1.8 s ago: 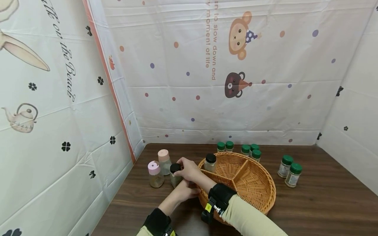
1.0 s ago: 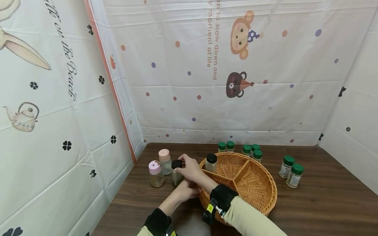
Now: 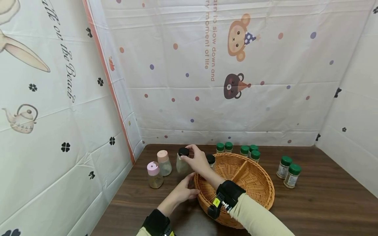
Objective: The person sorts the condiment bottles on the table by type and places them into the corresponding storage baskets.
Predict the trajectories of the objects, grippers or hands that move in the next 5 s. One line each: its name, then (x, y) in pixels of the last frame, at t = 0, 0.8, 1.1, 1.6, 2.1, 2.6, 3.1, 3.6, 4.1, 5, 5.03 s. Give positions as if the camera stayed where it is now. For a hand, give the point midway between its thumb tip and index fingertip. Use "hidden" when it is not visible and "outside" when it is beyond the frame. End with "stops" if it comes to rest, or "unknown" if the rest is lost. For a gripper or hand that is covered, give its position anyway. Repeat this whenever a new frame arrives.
black-capped glass spice bottle: (182, 161) (189, 154) (192, 151) (197, 148) (205, 144) (213, 146) (218, 148) (219, 151) (220, 153) (217, 157) (217, 157)
right hand: (184, 153) (191, 147) (194, 144) (201, 142) (209, 138) (218, 140) (223, 143) (224, 146) (224, 149) (220, 152) (220, 152)

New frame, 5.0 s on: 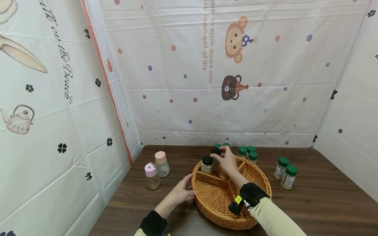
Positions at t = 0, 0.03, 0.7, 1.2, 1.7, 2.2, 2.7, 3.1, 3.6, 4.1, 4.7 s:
right hand: (218, 153) (218, 153) (217, 154) (219, 153) (221, 153) (226, 154) (230, 155) (235, 155) (244, 155) (253, 158) (262, 165)

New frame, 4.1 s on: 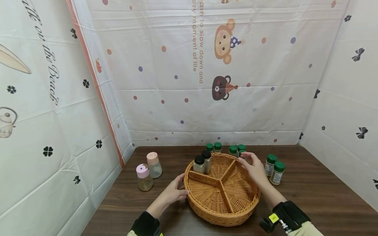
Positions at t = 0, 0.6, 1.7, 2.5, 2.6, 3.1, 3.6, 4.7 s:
right hand: (243, 156) (252, 162) (261, 164) (281, 163) (282, 163) (288, 165) (291, 167) (285, 168)

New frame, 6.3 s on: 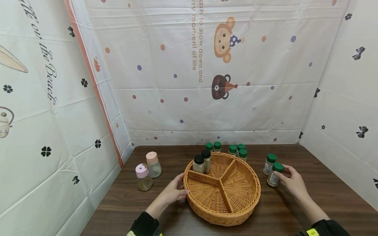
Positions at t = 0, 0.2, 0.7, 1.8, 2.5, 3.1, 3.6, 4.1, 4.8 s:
green-capped labeled spice jar: (275, 175) (275, 175) (273, 172) (265, 164) (258, 158) (248, 157) (244, 159) (244, 163) (243, 167)
right hand: (281, 170) (281, 169) (279, 168) (270, 160) (263, 154) (253, 152) (248, 155) (247, 159) (246, 163)

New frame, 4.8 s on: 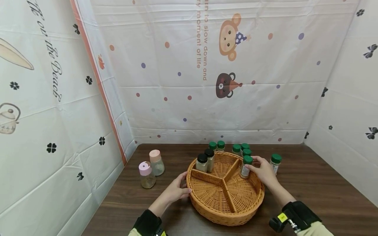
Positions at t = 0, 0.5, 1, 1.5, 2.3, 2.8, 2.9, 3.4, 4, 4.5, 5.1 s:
right hand: (250, 163) (250, 164) (252, 164) (255, 165) (265, 167) (273, 170) (274, 170) (280, 172) (285, 173) (284, 170) (284, 165)

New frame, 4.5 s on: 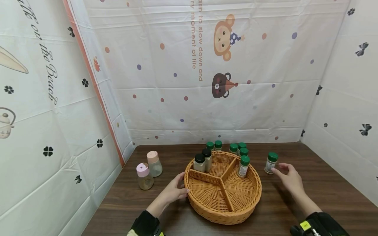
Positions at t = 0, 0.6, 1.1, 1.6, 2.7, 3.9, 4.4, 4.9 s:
right hand: (281, 168) (280, 163) (278, 160) (278, 158) (278, 158) (278, 161) (275, 161) (273, 159)

